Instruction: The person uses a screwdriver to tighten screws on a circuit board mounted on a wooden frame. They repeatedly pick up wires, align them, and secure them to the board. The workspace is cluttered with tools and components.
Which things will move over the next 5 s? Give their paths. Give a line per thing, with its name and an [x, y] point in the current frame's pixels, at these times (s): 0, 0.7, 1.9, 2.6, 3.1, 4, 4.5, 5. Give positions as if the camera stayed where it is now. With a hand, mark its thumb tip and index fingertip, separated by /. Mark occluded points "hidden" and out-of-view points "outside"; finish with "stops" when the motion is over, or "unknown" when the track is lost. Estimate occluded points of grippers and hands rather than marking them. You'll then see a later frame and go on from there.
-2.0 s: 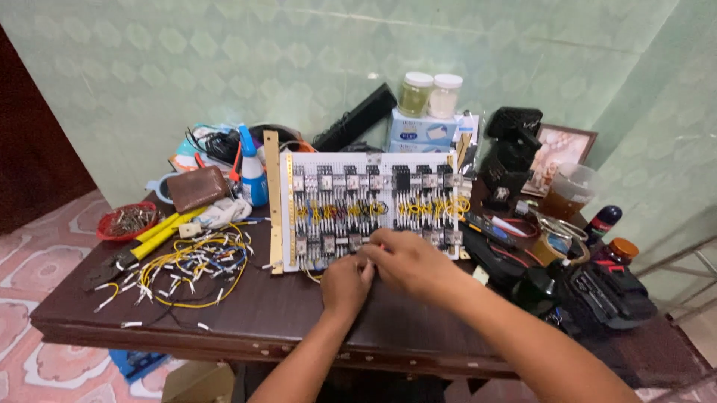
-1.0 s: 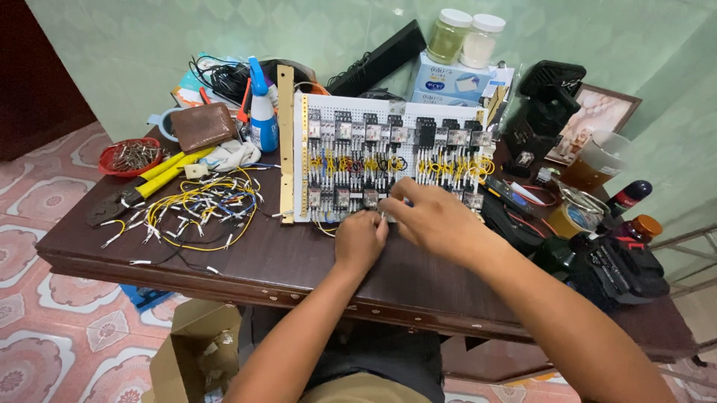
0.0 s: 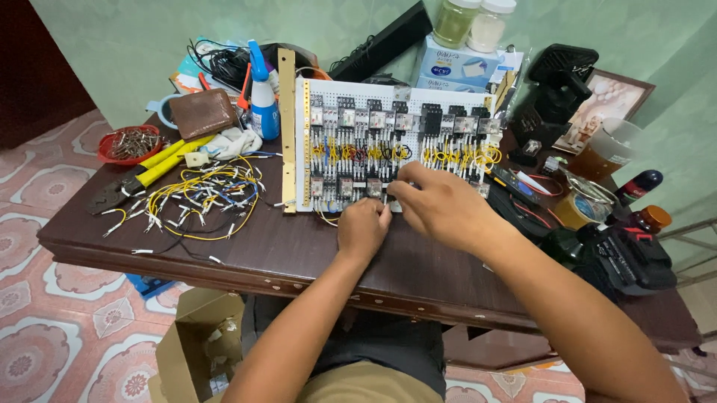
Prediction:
right hand: [402, 198]/[397, 195] [394, 204]/[399, 198] [398, 204]/[397, 203] [396, 206]/[397, 204] [397, 207]/[399, 207] [393, 211]/[395, 205] [406, 200]/[402, 191] [405, 206]/[404, 199]

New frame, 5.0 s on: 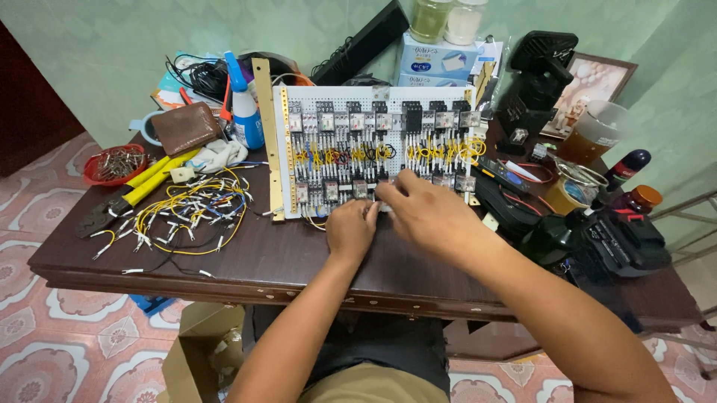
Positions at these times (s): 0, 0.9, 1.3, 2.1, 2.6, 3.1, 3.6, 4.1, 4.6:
orange and blue screwdriver: hidden [380, 198] [386, 200] [388, 202] [394, 211] [392, 244] [382, 249] [383, 251] [391, 252]
short blue wire: hidden hidden hidden hidden [365, 216] [348, 221] stops
left hand: [376, 207]/[373, 208] [375, 205]/[372, 207] [374, 204]/[373, 206] [376, 204]/[373, 205] [375, 224]/[368, 215] [313, 234]/[315, 221] [334, 234]/[333, 219] [336, 233]/[333, 211] [243, 218]/[243, 213]
right hand: [387, 205]/[386, 198] [389, 222]/[388, 209] [390, 219]/[390, 196] [385, 213]/[397, 205] [384, 220]/[385, 211] [383, 254]/[386, 246] [366, 259]/[373, 250] [369, 263]/[371, 253] [376, 260]/[378, 252]

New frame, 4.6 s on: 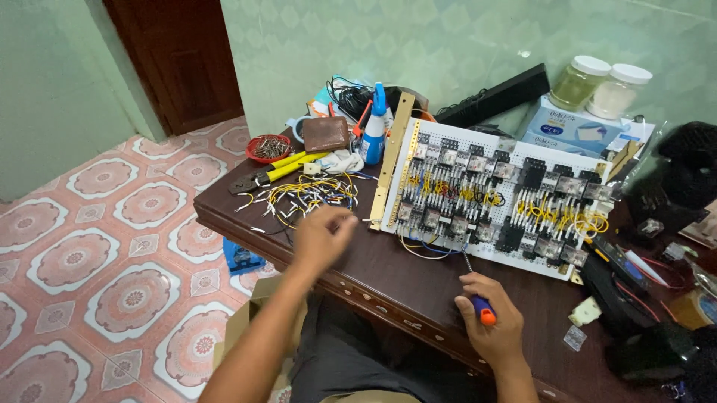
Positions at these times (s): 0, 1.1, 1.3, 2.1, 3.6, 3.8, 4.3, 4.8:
short yellow wire with white ends: hidden hidden hidden [385, 234] [450, 287] [449, 292] [447, 307] [441, 322]
left hand: [353, 219]/[353, 215] [304, 207]/[302, 194] [315, 211]/[310, 210] [388, 236]/[391, 233] [446, 286]/[452, 287] [448, 288]/[453, 290] [444, 293]/[450, 291] [442, 296]/[448, 299]

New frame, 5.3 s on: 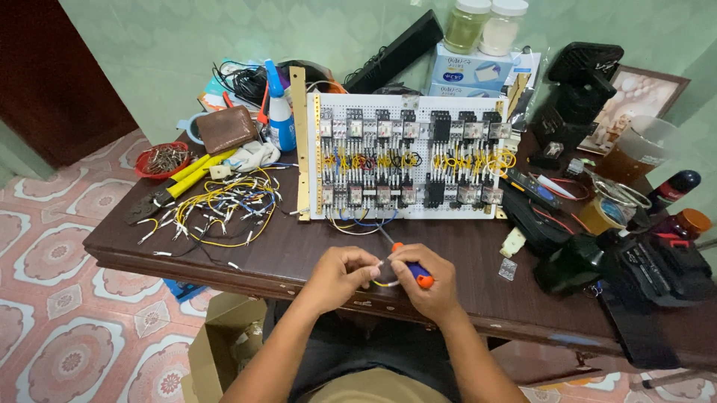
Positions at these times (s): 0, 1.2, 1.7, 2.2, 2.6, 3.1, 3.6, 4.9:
orange and blue screwdriver: [404, 256] [378, 232] [361, 232] [357, 224] [354, 218] [351, 211] [359, 214] [363, 216]
short yellow wire with white ends: [382, 284] [363, 229] [357, 231] hidden hidden hidden [357, 230] [359, 231]
left hand: [377, 271]/[380, 266] [347, 218]/[347, 227] [347, 219]/[347, 224] [344, 221]/[344, 225] [342, 223]/[343, 224] [343, 219]/[345, 225] stops
right hand: [394, 261]/[394, 265] [363, 237]/[367, 226] [347, 236]/[348, 226] [336, 232]/[331, 224] [341, 230]/[336, 227] [361, 231]/[340, 219] [356, 232]/[340, 222] [362, 228]/[350, 228]

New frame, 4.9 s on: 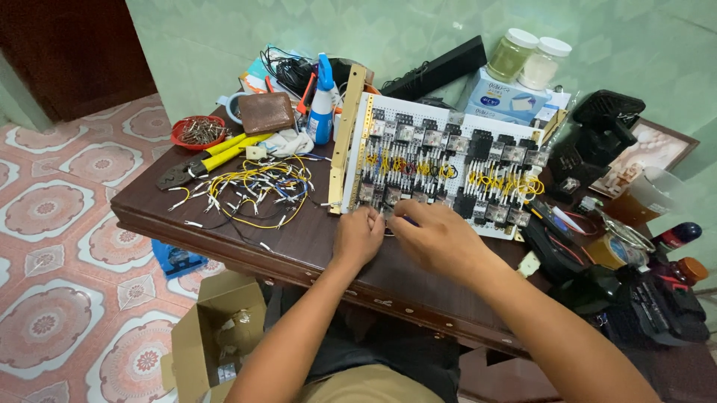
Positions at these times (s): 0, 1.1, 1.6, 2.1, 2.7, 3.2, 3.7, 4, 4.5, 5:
orange and blue screwdriver: [408, 219] [407, 221] [406, 219] [403, 221] [399, 215] [395, 211] [395, 212] [423, 216] [487, 264] [481, 275]
short yellow wire with white ends: [388, 234] [387, 234] [388, 234] hidden hidden hidden hidden [395, 232] [397, 219] [393, 219]
left hand: [377, 218]/[375, 222] [377, 217]/[375, 222] [377, 218]/[376, 223] [376, 214]/[374, 220] [377, 215]/[375, 220] [377, 215]/[375, 220] [377, 214]/[375, 219] [382, 219]/[375, 219] [397, 223]/[388, 231] [389, 224]/[383, 232]
right hand: [404, 231]/[394, 228] [404, 233]/[392, 225] [403, 231]/[391, 223] [403, 235]/[392, 226] [392, 234]/[397, 217] [399, 234]/[397, 224] [395, 230]/[402, 229] [426, 223]/[429, 217] [509, 264]/[506, 267] [504, 274]/[499, 278]

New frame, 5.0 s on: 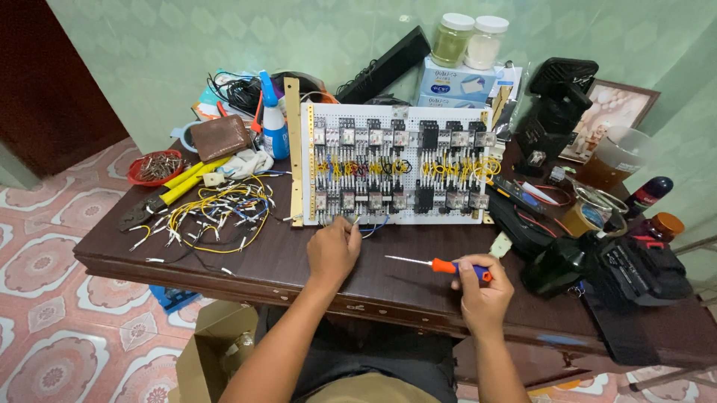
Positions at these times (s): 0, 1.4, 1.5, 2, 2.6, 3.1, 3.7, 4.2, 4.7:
orange and blue screwdriver: [444, 266] [431, 270] [428, 263] [402, 240] [370, 217] [354, 218] [361, 224] [361, 219] [359, 217]
right hand: [466, 261]/[462, 267] [450, 265]/[448, 266] [447, 261]/[445, 260] [416, 240]/[417, 239] [370, 226]/[371, 222] [357, 236]/[349, 229] [360, 242]/[342, 233] [368, 233]/[345, 226] [366, 234]/[344, 227]

